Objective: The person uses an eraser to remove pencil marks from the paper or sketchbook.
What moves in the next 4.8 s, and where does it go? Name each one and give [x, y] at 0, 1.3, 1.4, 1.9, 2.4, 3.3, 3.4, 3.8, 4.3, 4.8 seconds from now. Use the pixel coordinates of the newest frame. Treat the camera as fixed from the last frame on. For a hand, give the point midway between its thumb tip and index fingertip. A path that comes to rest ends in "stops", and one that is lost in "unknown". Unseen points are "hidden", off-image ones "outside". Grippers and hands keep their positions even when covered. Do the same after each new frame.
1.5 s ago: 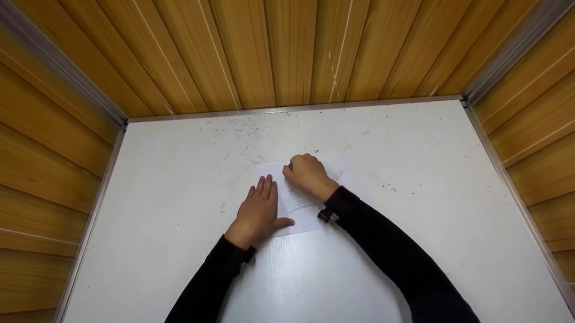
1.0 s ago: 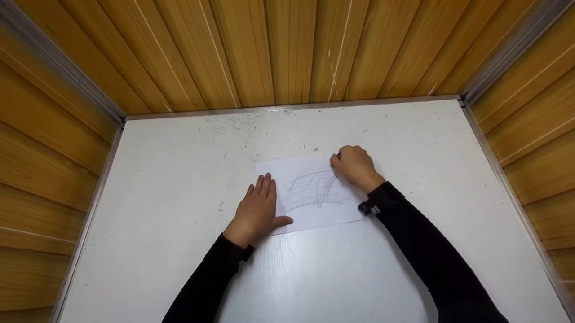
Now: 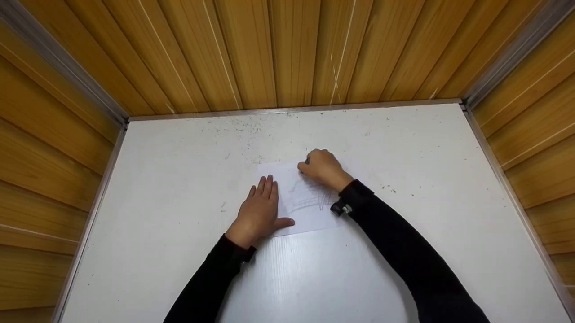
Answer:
small dark eraser: [307, 161] [327, 155] [337, 154] [293, 170] [341, 162] [303, 167] [319, 164] [346, 160] [286, 167] [343, 155]
right hand: [312, 171] [331, 166] [339, 165] [299, 178] [343, 172] [309, 177] [324, 174] [350, 171] [294, 175] [345, 166]

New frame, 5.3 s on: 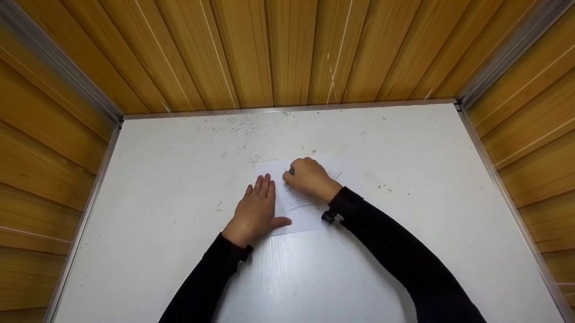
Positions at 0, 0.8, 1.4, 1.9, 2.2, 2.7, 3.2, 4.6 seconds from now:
small dark eraser: [292, 170] [348, 164] [292, 173] [341, 167] [307, 171] [312, 168] [341, 165] [296, 173]
right hand: [298, 180] [350, 173] [298, 181] [344, 177] [312, 181] [317, 179] [341, 175] [302, 183]

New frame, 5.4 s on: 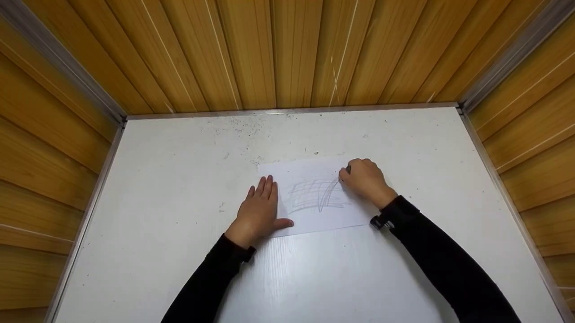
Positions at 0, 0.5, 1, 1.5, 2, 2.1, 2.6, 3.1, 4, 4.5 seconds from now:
small dark eraser: [349, 169] [288, 178] [348, 169] [298, 177] [322, 174] [339, 171] [317, 173] [297, 178] [300, 176] [319, 173]
right hand: [349, 179] [293, 185] [349, 178] [303, 188] [327, 183] [342, 181] [320, 182] [303, 186] [305, 188] [325, 184]

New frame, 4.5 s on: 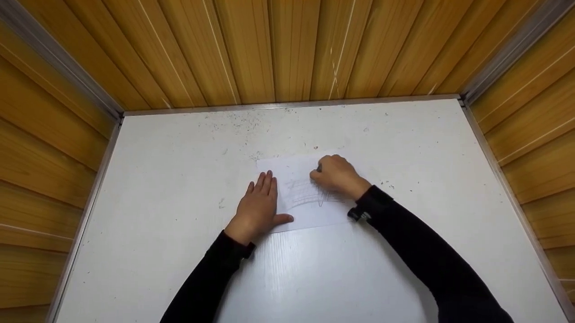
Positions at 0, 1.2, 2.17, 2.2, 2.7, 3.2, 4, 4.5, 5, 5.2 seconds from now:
small dark eraser: [319, 168] [325, 168] [293, 170] [296, 169] [352, 159] [284, 173] [351, 161] [289, 173] [356, 162] [342, 163]
right hand: [324, 179] [329, 180] [300, 180] [303, 180] [355, 171] [290, 183] [350, 173] [296, 183] [355, 173] [343, 176]

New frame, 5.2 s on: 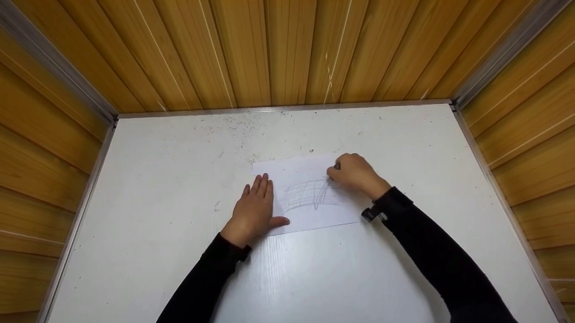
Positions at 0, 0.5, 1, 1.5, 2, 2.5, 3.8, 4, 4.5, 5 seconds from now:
small dark eraser: [337, 166] [289, 178] [343, 169] [284, 179] [344, 170] [282, 181] [295, 177] [330, 173] [308, 176] [321, 176]
right hand: [338, 179] [295, 187] [345, 178] [290, 186] [347, 180] [289, 189] [300, 187] [332, 183] [312, 186] [324, 186]

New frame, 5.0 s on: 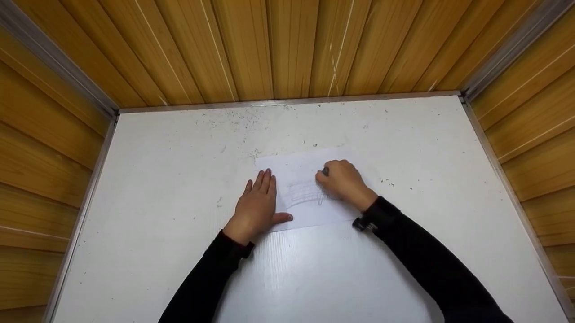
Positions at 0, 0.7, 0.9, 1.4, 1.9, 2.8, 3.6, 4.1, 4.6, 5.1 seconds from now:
small dark eraser: [325, 171] [290, 172] [290, 172] [352, 167] [288, 173] hidden [321, 173] [323, 169] [323, 171] [317, 172]
right hand: [328, 181] [297, 182] [296, 180] [351, 178] [296, 179] unknown

